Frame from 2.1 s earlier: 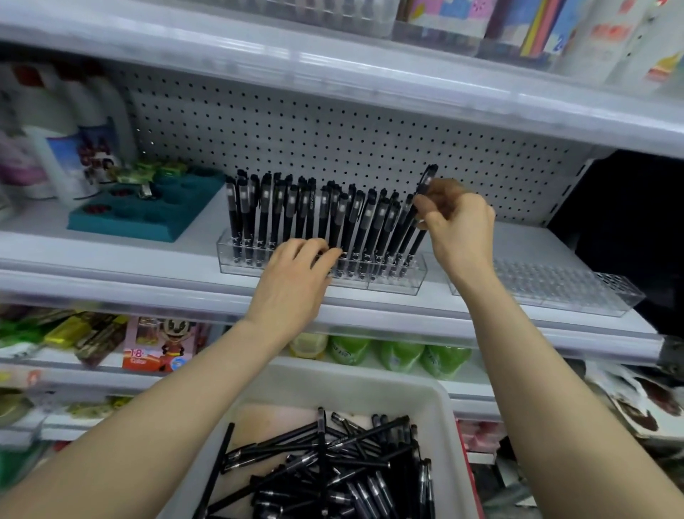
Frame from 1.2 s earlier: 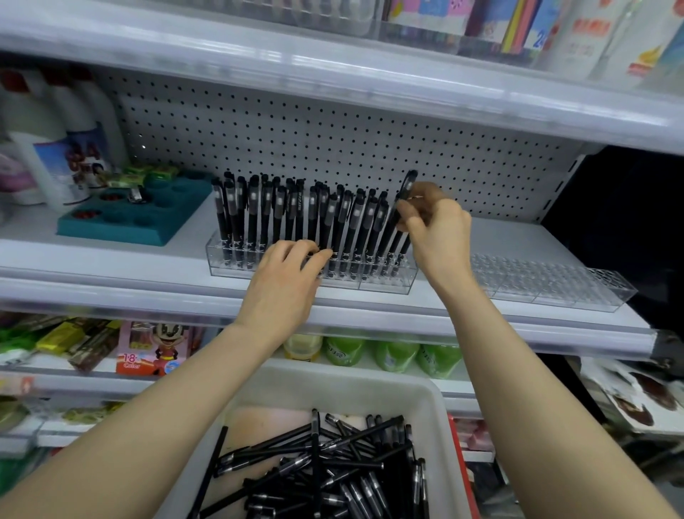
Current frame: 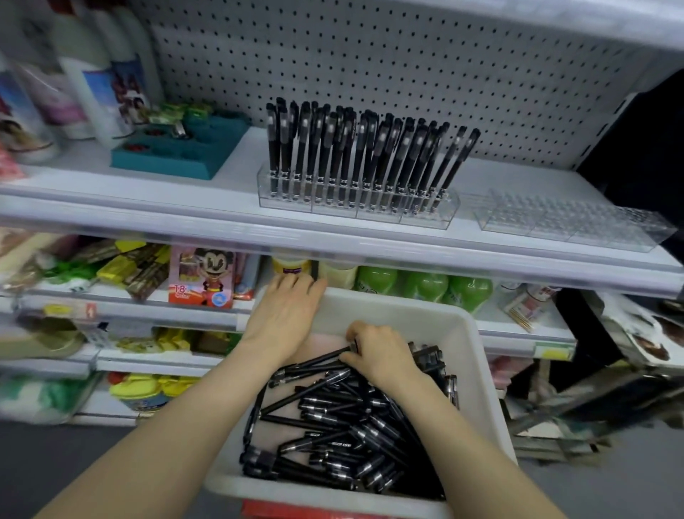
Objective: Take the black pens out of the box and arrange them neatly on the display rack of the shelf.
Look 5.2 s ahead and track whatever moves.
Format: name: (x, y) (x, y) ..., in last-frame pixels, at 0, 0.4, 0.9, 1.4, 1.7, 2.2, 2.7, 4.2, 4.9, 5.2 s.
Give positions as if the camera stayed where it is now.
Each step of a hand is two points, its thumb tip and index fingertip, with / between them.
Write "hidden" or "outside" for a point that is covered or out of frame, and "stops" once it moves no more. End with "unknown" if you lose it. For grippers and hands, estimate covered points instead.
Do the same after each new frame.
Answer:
black pen: (358, 353) (387, 326) (478, 155) (448, 170) (451, 168) hidden hidden hidden hidden hidden
black pen: hidden hidden hidden hidden hidden (316, 362) (307, 370) (470, 151) (458, 169) (458, 169)
left hand: (304, 313)/(317, 283) (312, 302)/(327, 287) (369, 216)/(374, 178) (365, 219)/(370, 184) (365, 219)/(373, 183) (314, 300)/(322, 279) (304, 303)/(321, 275) (341, 214)/(358, 181) (316, 275)/(326, 262) (303, 302)/(319, 273)
right hand: (343, 353)/(351, 339) (378, 308)/(376, 300) (497, 139)/(495, 140) (449, 158)/(447, 157) (451, 160)/(446, 162) (379, 274)/(375, 272) (327, 358)/(319, 347) (472, 145)/(471, 150) (401, 249)/(401, 250) (323, 361)/(323, 345)

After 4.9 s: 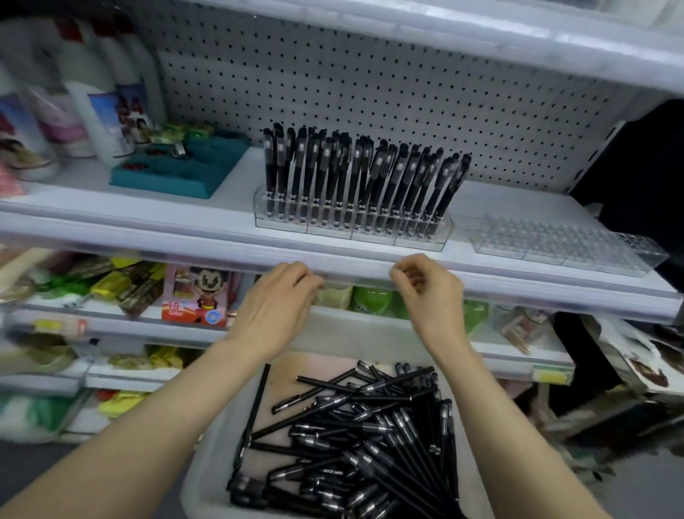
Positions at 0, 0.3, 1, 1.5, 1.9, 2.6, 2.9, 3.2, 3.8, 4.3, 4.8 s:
black pen: (336, 387) (326, 388) (345, 317) (342, 219) (285, 143) (272, 174) hidden hidden hidden hidden hidden
black pen: (314, 391) (314, 391) (314, 391) (314, 391) (314, 391) (314, 391) (314, 391) (304, 386) (341, 331) (316, 153) (284, 176)
left hand: (308, 297)/(319, 284) (295, 323)/(312, 294) (312, 314)/(319, 305) (302, 271)/(301, 253) (236, 235)/(251, 198) (240, 229)/(251, 202) (283, 306)/(291, 298) (291, 321)/(306, 299) (285, 315)/(305, 293) (233, 230)/(257, 191) (236, 230)/(258, 191)
right hand: (394, 272)/(394, 273) (314, 385)/(314, 368) (355, 325)/(360, 329) (353, 208)/(365, 198) (283, 119)/(293, 112) (275, 176)/(277, 168) (321, 303)/(318, 303) (319, 368)/(313, 362) (342, 338)/(341, 331) (316, 158)/(317, 161) (279, 175)/(284, 177)

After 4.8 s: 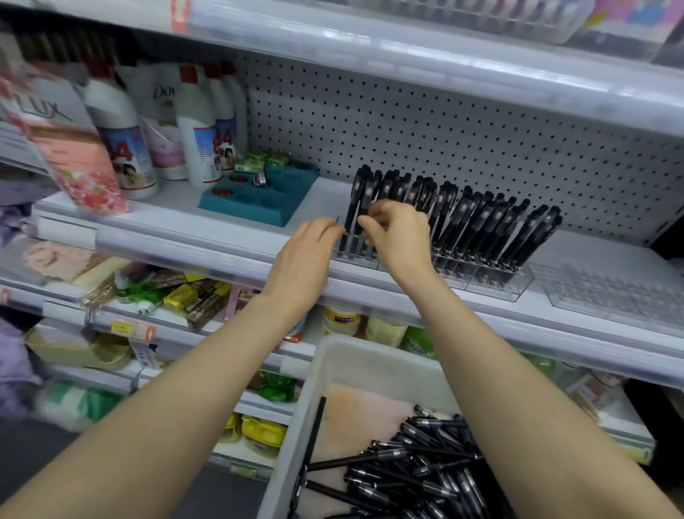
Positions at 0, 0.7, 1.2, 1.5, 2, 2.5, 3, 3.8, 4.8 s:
black pen: hidden hidden hidden (374, 422) (403, 377) (422, 334) (426, 298) (378, 211) hidden
black pen: (309, 452) (309, 452) (319, 457) (364, 433) (364, 433) (364, 433) (364, 433) (364, 433) (359, 444)
left hand: (313, 261)/(338, 225) (342, 346)/(356, 325) (333, 351)/(357, 326) (331, 352)/(359, 326) (342, 355)/(361, 328) (380, 346)/(379, 339) (347, 292)/(361, 261) (316, 268)/(343, 227) (347, 361)/(371, 331)
right hand: (362, 213)/(364, 214) (374, 357)/(370, 355) (317, 513)/(307, 464) (365, 428)/(353, 414) (385, 352)/(395, 368) (430, 323)/(439, 313) (425, 301)/(423, 299) (375, 212)/(379, 213) (354, 454)/(345, 437)

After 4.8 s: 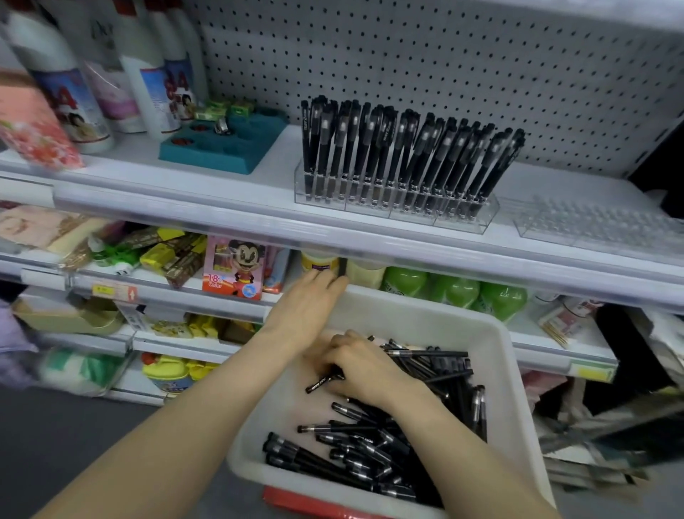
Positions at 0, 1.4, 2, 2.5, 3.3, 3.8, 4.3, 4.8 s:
black pen: (333, 375) (354, 142) (345, 150) hidden hidden hidden hidden hidden
black pen: hidden (381, 374) (381, 374) (381, 374) (410, 256) (406, 123) (362, 157) hidden
left hand: (320, 302)/(343, 273) (293, 211)/(313, 173) (294, 212)/(313, 171) (340, 298)/(357, 271) (328, 280)/(350, 250) (307, 216)/(326, 177) (309, 216)/(328, 175) (337, 267)/(351, 244)
right hand: (330, 384)/(322, 371) (355, 124)/(360, 132) (348, 134)/(353, 135) (386, 317)/(369, 316) (407, 247)/(405, 228) (412, 117)/(410, 114) (364, 147)/(363, 149) (386, 234)/(382, 236)

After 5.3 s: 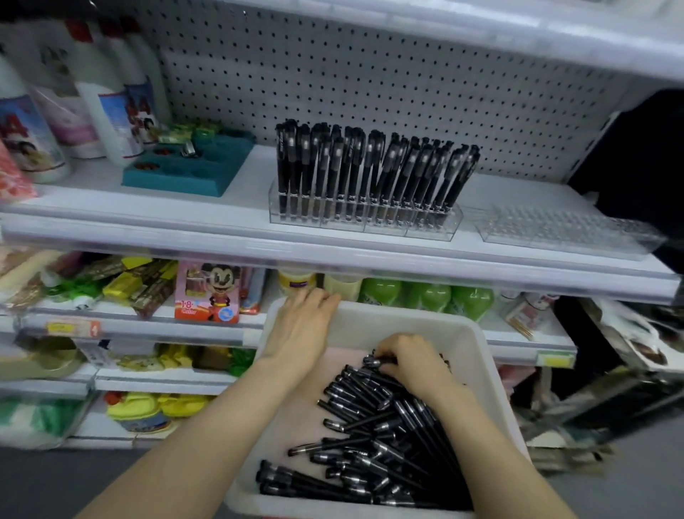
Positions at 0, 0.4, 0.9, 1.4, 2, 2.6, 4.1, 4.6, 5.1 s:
black pen: (383, 362) (386, 286) (376, 146) (347, 180) hidden hidden hidden hidden hidden
black pen: hidden hidden hidden hidden hidden hidden (384, 277) (403, 198) (378, 148)
left hand: (321, 318)/(337, 289) (324, 295)/(344, 268) (294, 233)/(307, 196) (296, 234)/(307, 194) (324, 316)/(338, 291) (319, 329)/(341, 292) (389, 315)/(378, 317) (334, 253)/(341, 221) (312, 237)/(319, 197)
right hand: (382, 368)/(375, 361) (385, 271)/(382, 278) (385, 126)/(386, 120) (350, 158)/(349, 158) (371, 308)/(370, 302) (358, 440)/(343, 386) (382, 244)/(385, 226) (400, 190)/(397, 180) (371, 146)/(389, 113)

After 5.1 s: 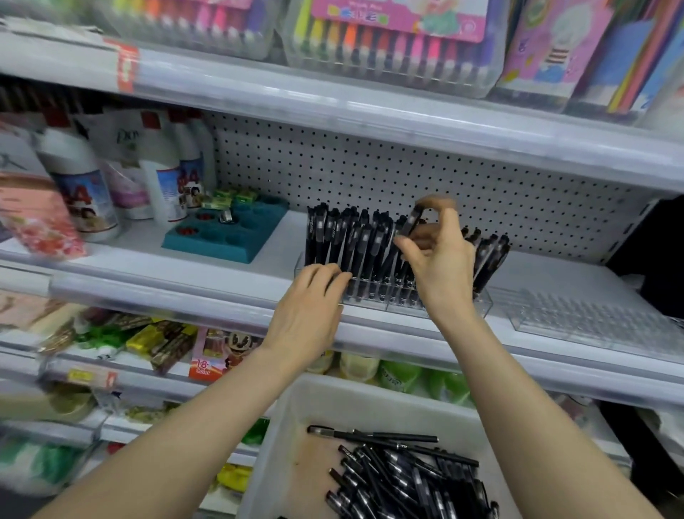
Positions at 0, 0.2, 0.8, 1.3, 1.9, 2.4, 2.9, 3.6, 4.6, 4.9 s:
black pen: (404, 238) (387, 256) hidden hidden hidden hidden hidden hidden hidden hidden
black pen: hidden hidden hidden (372, 443) (374, 392) (428, 236) (398, 263) hidden hidden hidden
black pen: hidden hidden hidden hidden hidden hidden hidden (384, 448) (406, 370) (433, 283)
left hand: (332, 314)/(343, 275) (335, 310)/(342, 273) (340, 403)/(351, 371) (321, 410)/(346, 370) (341, 405)/(368, 368) (324, 315)/(337, 274) (328, 310)/(335, 274) (321, 405)/(342, 366) (365, 384)/(365, 371) (360, 331)/(364, 302)
right hand: (397, 235)/(417, 207) (380, 259)/(392, 224) (388, 415)/(389, 413) (399, 456)/(372, 441) (377, 408)/(384, 409) (423, 242)/(423, 243) (393, 263)/(397, 263) (377, 452)/(383, 447) (415, 369)/(424, 354) (438, 275)/(447, 270)

